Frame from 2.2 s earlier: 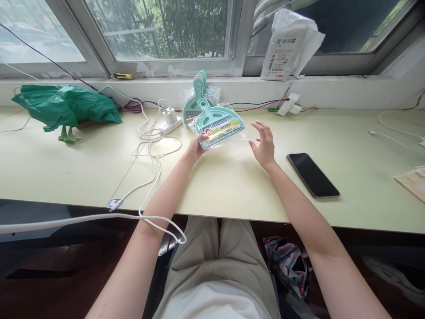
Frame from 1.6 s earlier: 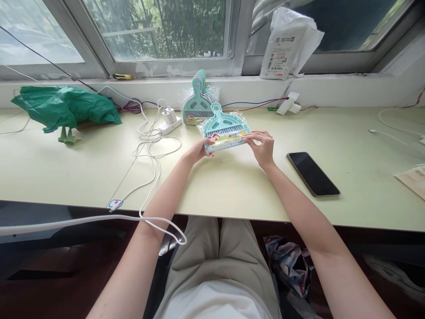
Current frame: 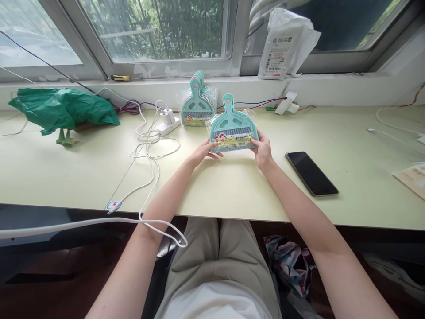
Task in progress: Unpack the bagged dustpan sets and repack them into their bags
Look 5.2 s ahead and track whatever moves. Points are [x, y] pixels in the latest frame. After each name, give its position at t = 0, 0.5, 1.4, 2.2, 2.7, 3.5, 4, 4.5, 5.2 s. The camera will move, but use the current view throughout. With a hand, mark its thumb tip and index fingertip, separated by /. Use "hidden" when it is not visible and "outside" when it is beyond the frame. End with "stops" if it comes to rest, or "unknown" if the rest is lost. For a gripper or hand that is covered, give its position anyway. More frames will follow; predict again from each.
left hand: [220, 143]/[221, 140] [220, 139]/[220, 138] [221, 142]/[219, 135] [219, 139]/[215, 134] [219, 139]/[215, 134] [217, 137]/[216, 131] [216, 141]/[216, 136] [214, 143]/[214, 133] [206, 142]/[212, 132]
right hand: [250, 139]/[251, 127] [240, 142]/[249, 129] [243, 139]/[250, 130] [240, 141]/[242, 137] [242, 138]/[241, 138] [243, 138]/[243, 140] [244, 136]/[242, 139] [238, 144]/[241, 138] [242, 142]/[240, 136]

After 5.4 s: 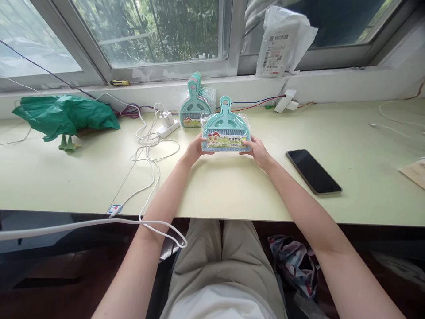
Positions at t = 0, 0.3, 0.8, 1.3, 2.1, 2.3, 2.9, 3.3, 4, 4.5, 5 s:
bagged teal dustpan and brush set: [226, 131] [226, 133] [226, 135] [252, 136] [293, 130] stops
teal dustpan: [195, 112] [195, 112] [195, 112] [195, 112] [195, 112] [195, 112] [195, 112] [193, 116] [209, 133] [219, 142] [220, 135]
teal hand brush with blue bristles: [195, 110] [195, 110] [195, 110] [195, 110] [195, 110] [195, 110] [195, 110] [193, 114] [209, 131] [218, 139] [219, 132]
colorful paper label card: [193, 122] [193, 122] [193, 122] [193, 122] [193, 122] [193, 122] [193, 122] [190, 124] [206, 143] [218, 151] [223, 144]
clear plastic bag: [195, 113] [195, 113] [195, 113] [195, 113] [195, 113] [195, 113] [195, 113] [193, 117] [209, 135] [219, 144] [221, 137]
left hand: [207, 140]/[212, 132] [211, 143]/[212, 134] [209, 136]/[214, 137] [207, 139]/[208, 137] [206, 141]/[209, 140] [205, 140]/[208, 139] [189, 139]/[192, 137] [187, 138]/[191, 135] [197, 133]/[197, 130] [211, 139]/[211, 141] [213, 141]/[213, 138]
right hand: [242, 142]/[239, 137] [241, 142]/[239, 138] [241, 144]/[239, 140] [266, 141]/[266, 138] [308, 130]/[316, 122] [276, 119]/[277, 110] [210, 129]/[215, 119] [208, 130]/[209, 130] [229, 144]/[226, 145] [238, 149]/[240, 135] [233, 151]/[230, 158]

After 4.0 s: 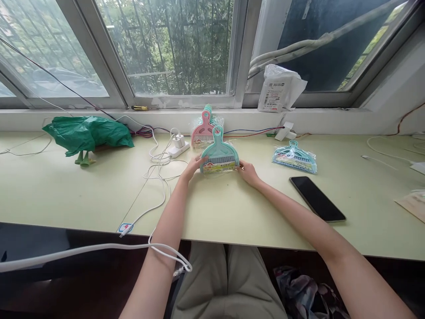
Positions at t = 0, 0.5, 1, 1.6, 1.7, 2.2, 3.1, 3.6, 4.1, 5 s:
teal dustpan: [220, 157] [229, 166] [232, 160] [240, 163] [242, 165] [244, 167] [238, 174] [238, 174] [244, 171] [250, 166]
teal hand brush with blue bristles: [220, 155] [229, 163] [230, 157] [238, 161] [240, 163] [241, 166] [236, 173] [236, 173] [241, 170] [247, 164]
colorful paper label card: [220, 167] [231, 175] [236, 169] [249, 172] [252, 172] [254, 172] [249, 175] [249, 176] [253, 172] [258, 169]
clear plastic bag: [220, 159] [229, 168] [232, 161] [240, 164] [241, 165] [242, 167] [231, 171] [224, 172] [191, 154] [187, 166]
left hand: [209, 156]/[208, 153] [221, 162]/[221, 163] [223, 164]/[222, 161] [229, 177]/[230, 164] [229, 177]/[231, 165] [226, 168]/[228, 174] [217, 156]/[217, 155] [214, 157]/[212, 158] [179, 157]/[177, 153] [226, 160]/[223, 155]
right hand: [236, 167]/[233, 167] [246, 173]/[247, 160] [241, 175]/[238, 181] [251, 169]/[253, 165] [252, 167]/[253, 164] [254, 165]/[256, 164] [250, 169]/[249, 166] [250, 170]/[248, 166] [255, 167]/[255, 164] [261, 165]/[261, 163]

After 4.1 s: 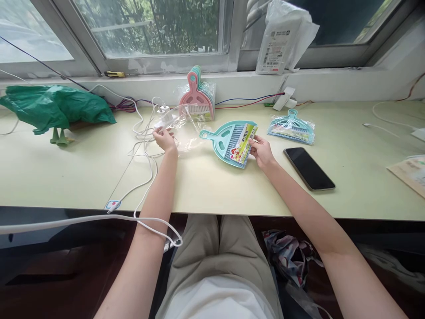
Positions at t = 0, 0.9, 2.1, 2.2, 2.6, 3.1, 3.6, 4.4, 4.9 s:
teal dustpan: [234, 143] [240, 137] [230, 150] [230, 150] [230, 150] [228, 157] stops
teal hand brush with blue bristles: [231, 142] [238, 135] [228, 149] [229, 149] [228, 149] [227, 155] [230, 156] [233, 154] [262, 142]
colorful paper label card: [244, 144] [249, 140] [290, 142] [293, 143] [303, 148] stops
clear plastic bag: [178, 128] [170, 142] stops
left hand: [165, 132]/[162, 128] [215, 133]/[213, 127] [216, 136]/[221, 138] [216, 137]/[221, 138] [216, 136]/[221, 139] [222, 140]/[223, 146] [225, 140]/[225, 149] [227, 142]/[231, 147] [221, 142]/[226, 145]
right hand: [247, 139]/[247, 136] [254, 136]/[254, 134] [288, 137]/[285, 135] unknown

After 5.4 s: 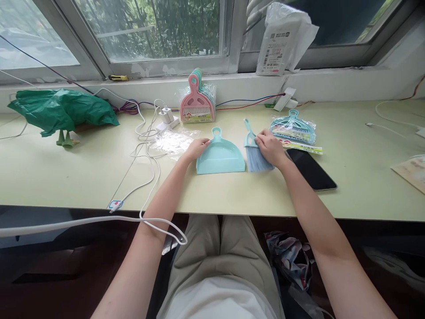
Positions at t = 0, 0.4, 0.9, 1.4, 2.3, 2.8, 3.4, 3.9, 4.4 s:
teal dustpan: [220, 157] [212, 156] [213, 157] [213, 157] [213, 157] [213, 157] [226, 157] [249, 165] [248, 163]
teal hand brush with blue bristles: [256, 151] [254, 155] [254, 156] [254, 156] [253, 158] [256, 161] [248, 159] stops
left hand: [210, 142]/[211, 147] [203, 142]/[206, 145] [203, 137]/[205, 143] [193, 128]/[196, 134] [204, 142]/[203, 146] [203, 142]/[202, 145] [211, 147]/[209, 152] [233, 154]/[226, 163] [226, 156]/[231, 149]
right hand: [256, 138]/[254, 144] [254, 145]/[255, 147] [256, 143]/[256, 146] [283, 126]/[272, 136] [248, 150]/[257, 153] [248, 153]/[252, 153] [242, 149]/[246, 148] [239, 152]/[242, 152] [236, 154]/[239, 154]

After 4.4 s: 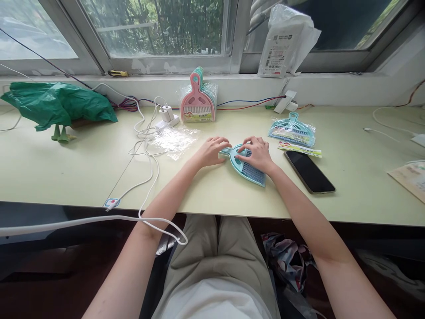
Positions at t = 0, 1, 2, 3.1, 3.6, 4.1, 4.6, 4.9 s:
teal dustpan: [248, 164] [250, 164] [245, 162] [226, 141] [222, 137] [218, 137] [232, 143] [233, 143]
teal hand brush with blue bristles: [246, 161] [247, 162] [244, 160] [225, 139] [220, 135] [217, 135] [230, 142] [231, 141]
colorful paper label card: [300, 150] [300, 150] [300, 150] [302, 150] [249, 148] [250, 149] [251, 140] [237, 149]
left hand: [226, 156]/[231, 149] [221, 155]/[230, 154] [224, 146]/[230, 140] [215, 133]/[216, 134] [214, 136]/[210, 131] [210, 136]/[206, 132] [228, 141]/[223, 136] [232, 146]/[226, 135]
right hand: [236, 154]/[239, 154] [237, 156]/[239, 156] [236, 151]/[239, 152] [269, 146]/[278, 139] [248, 148]/[244, 145] [245, 151]/[246, 148] [253, 137]/[253, 122] [232, 150]/[234, 133]

